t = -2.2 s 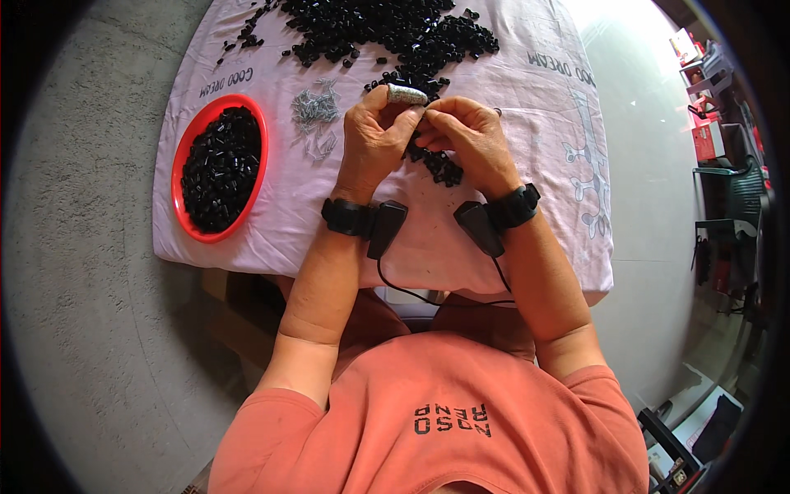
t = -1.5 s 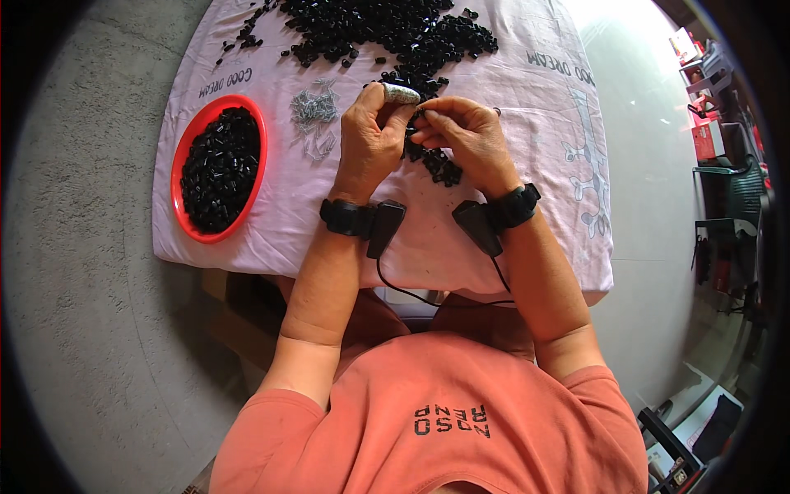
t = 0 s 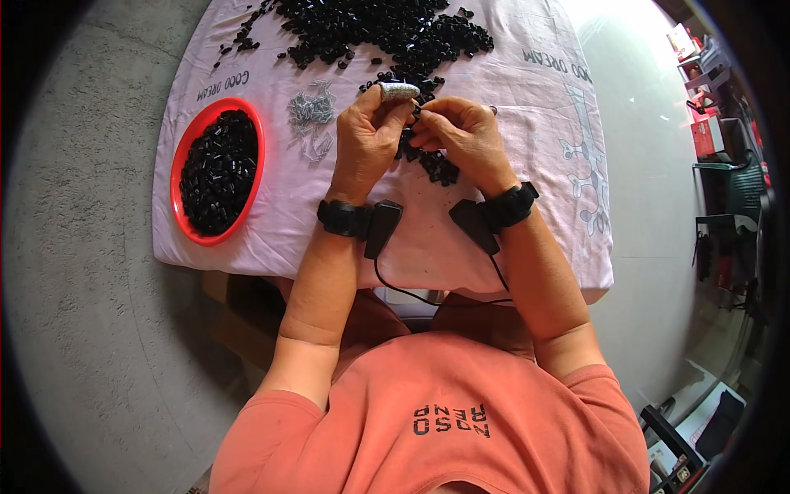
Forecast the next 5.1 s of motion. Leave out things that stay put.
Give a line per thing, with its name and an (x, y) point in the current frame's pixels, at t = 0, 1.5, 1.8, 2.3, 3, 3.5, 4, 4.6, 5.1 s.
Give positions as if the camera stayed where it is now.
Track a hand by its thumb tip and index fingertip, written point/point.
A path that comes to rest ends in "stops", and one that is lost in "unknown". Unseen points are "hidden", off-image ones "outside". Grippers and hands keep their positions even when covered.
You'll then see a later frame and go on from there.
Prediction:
small black plastic clip: (416, 107) (445, 98) (450, 100) (439, 75) (430, 76) hidden hidden (429, 81) (432, 80)
left hand: (410, 106)/(412, 93) (438, 92)/(446, 82) (442, 94)/(451, 77) (434, 85)/(435, 60) (424, 90)/(428, 66) (425, 88)/(432, 65) (427, 98)/(431, 72) (426, 92)/(430, 79) (425, 87)/(425, 79)
right hand: (426, 113)/(417, 115) (452, 102)/(449, 98) (456, 104)/(449, 100) (448, 77)/(441, 76) (443, 78)/(431, 77) (443, 79)/(426, 87) (426, 85)/(418, 96) (442, 76)/(429, 87) (441, 76)/(427, 85)

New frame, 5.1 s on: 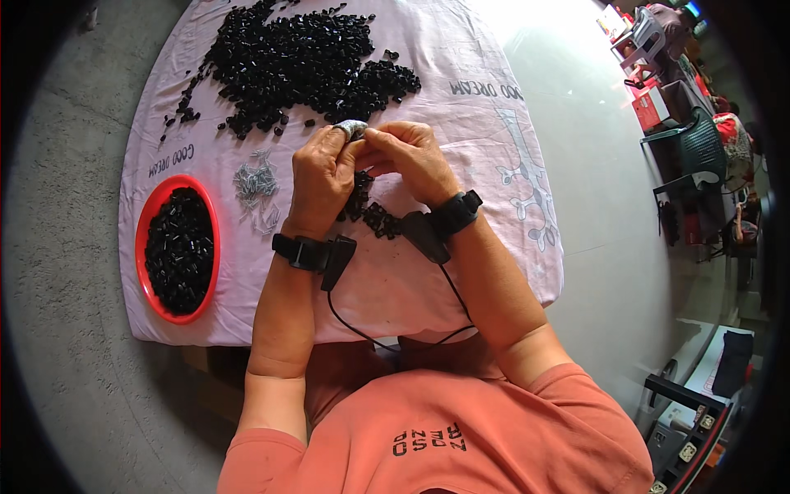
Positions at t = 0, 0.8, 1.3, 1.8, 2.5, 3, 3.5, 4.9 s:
left hand: (356, 144)/(355, 137) (338, 131)/(331, 116) (304, 124)/(306, 134) (316, 125)/(316, 123) (310, 122)/(310, 123) (259, 146)/(254, 134) (188, 198)/(178, 184) (276, 190)/(288, 183)
right hand: (370, 131)/(358, 141) (392, 114)/(383, 122) (362, 148)/(363, 159) (361, 155)/(354, 166) (341, 176)/(328, 173) (386, 118)/(382, 117) (379, 123)/(374, 121) (381, 122)/(376, 122)

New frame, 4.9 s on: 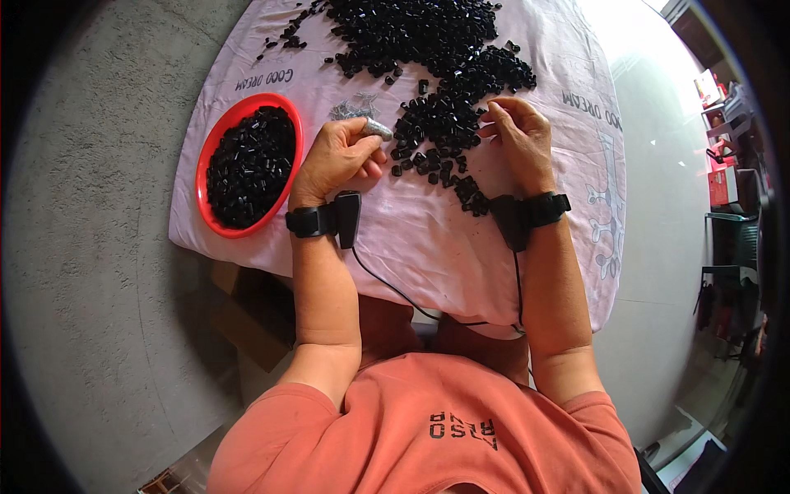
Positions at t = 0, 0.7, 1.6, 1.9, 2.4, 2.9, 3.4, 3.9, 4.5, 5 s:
left hand: (374, 135)/(387, 132) (349, 142)/(360, 134) (336, 105)/(347, 95) (330, 113)/(342, 105) (328, 102)/(342, 93) (343, 112)/(357, 104) (347, 110)/(361, 101) (354, 104)/(368, 95) (360, 87)/(369, 85) (379, 104)/(384, 99)

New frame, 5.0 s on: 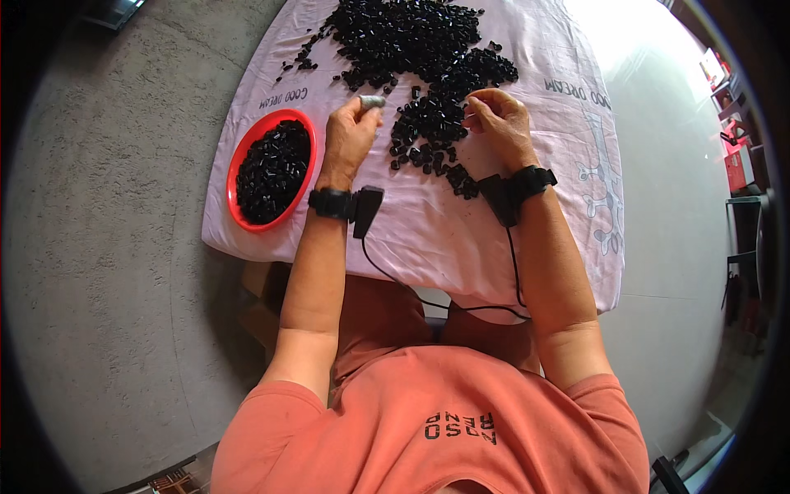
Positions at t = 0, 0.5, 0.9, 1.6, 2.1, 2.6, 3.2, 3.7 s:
small bunch of black plastic pieces: (462, 182) (462, 182) (464, 184) (428, 174) stops
small black plastic piece: hidden hidden hidden hidden hidden (414, 186) (415, 160) hidden
left hand: (378, 111)/(383, 106) (422, 173)/(428, 164) (449, 176)/(453, 165) (410, 174)/(421, 162) (393, 183)/(397, 171) (412, 189)/(405, 185) (412, 163)/(407, 160) (345, 158)/(345, 150)
right hand: (472, 99)/(468, 99) (491, 89)/(482, 87) (488, 88)/(480, 86) (483, 90)/(476, 89) (446, 132)/(441, 134) (433, 151)/(433, 147) (425, 157)/(423, 153) (435, 144)/(424, 140)

